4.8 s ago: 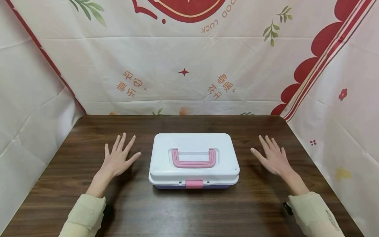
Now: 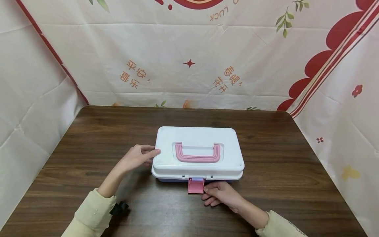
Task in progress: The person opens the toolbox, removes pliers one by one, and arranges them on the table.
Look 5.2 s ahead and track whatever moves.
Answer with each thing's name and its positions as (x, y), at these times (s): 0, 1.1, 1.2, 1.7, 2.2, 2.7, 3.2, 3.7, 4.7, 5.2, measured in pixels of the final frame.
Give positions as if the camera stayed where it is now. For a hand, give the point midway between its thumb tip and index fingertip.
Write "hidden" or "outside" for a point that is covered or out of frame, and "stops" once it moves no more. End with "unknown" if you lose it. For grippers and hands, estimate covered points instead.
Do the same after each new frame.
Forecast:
white and purple toolbox: (198, 155) (198, 155) (198, 155) (198, 155) (198, 154) (198, 154) (198, 151) (198, 148) (198, 141) (197, 140)
left hand: (163, 150) (166, 158) (166, 158) (168, 159) (167, 155) (166, 158) (165, 144) (163, 128) (163, 107) (167, 115)
right hand: (209, 190) (237, 163) (238, 162) (237, 161) (238, 160) (239, 161) (245, 149) (244, 130) (244, 103) (239, 116)

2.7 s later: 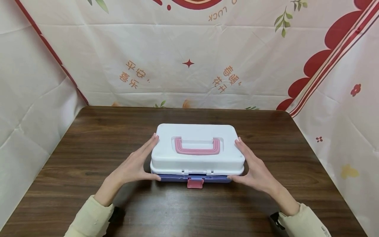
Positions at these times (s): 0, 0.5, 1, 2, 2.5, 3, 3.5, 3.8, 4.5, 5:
white and purple toolbox: (197, 153) (197, 150) (197, 147) (197, 141) stops
left hand: (166, 157) (164, 144) (163, 128) (162, 107) (166, 115) (167, 118) (167, 120) (167, 122) (165, 121) (166, 135)
right hand: (238, 160) (244, 149) (243, 130) (243, 103) (238, 116) (235, 120) (234, 122) (234, 123) (236, 120) (239, 92)

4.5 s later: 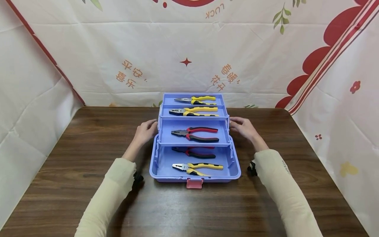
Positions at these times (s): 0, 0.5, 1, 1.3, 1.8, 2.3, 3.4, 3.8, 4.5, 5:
yellow needle-nose pliers: (196, 101) (196, 101) (196, 101) (196, 101) (196, 101) (196, 101) (195, 102) (194, 102) (201, 96) (211, 92)
left hand: (163, 121) (164, 136) (167, 148) stops
right hand: (235, 119) (237, 90) (212, 85) (204, 90) (201, 93) (200, 97) (200, 100) (200, 102) (204, 94) (214, 90)

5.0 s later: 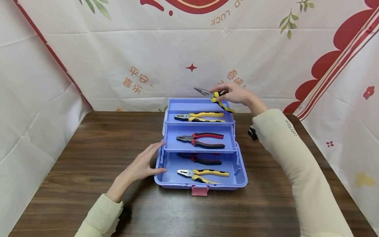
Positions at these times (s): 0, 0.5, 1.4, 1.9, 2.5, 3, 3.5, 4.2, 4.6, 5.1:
yellow needle-nose pliers: (216, 97) (233, 105) (257, 129) (255, 148) (250, 156) (251, 156) (251, 157) (248, 163) stops
right hand: (219, 95) (235, 101) (260, 122) (258, 142) (253, 150) (255, 151) (256, 151) (252, 117) (232, 106) (211, 104)

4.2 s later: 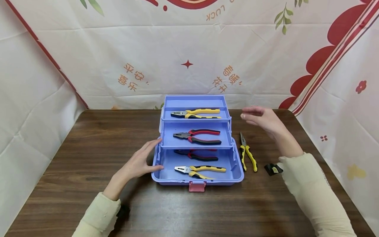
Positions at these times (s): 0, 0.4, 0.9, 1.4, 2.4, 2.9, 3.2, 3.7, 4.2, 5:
yellow and black combination pliers: (195, 114) (195, 114) (195, 114) (195, 114) (193, 115) (192, 115) (192, 115) (192, 115) (194, 114) (211, 101)
right hand: (248, 113) (228, 103) (207, 100) (198, 106) (194, 112) (194, 114) (193, 114) (193, 115) (195, 113) (210, 94)

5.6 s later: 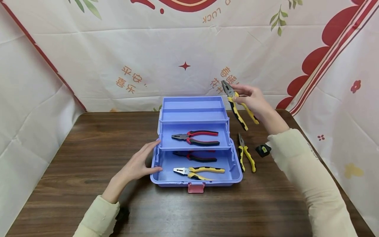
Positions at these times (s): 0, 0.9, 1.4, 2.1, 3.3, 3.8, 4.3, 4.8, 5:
yellow and black combination pliers: (237, 104) (258, 128) (260, 143) (260, 152) stops
right hand: (238, 91) (261, 116) (263, 130) (262, 139) (265, 134) (247, 117) (220, 115) (202, 124) (199, 126)

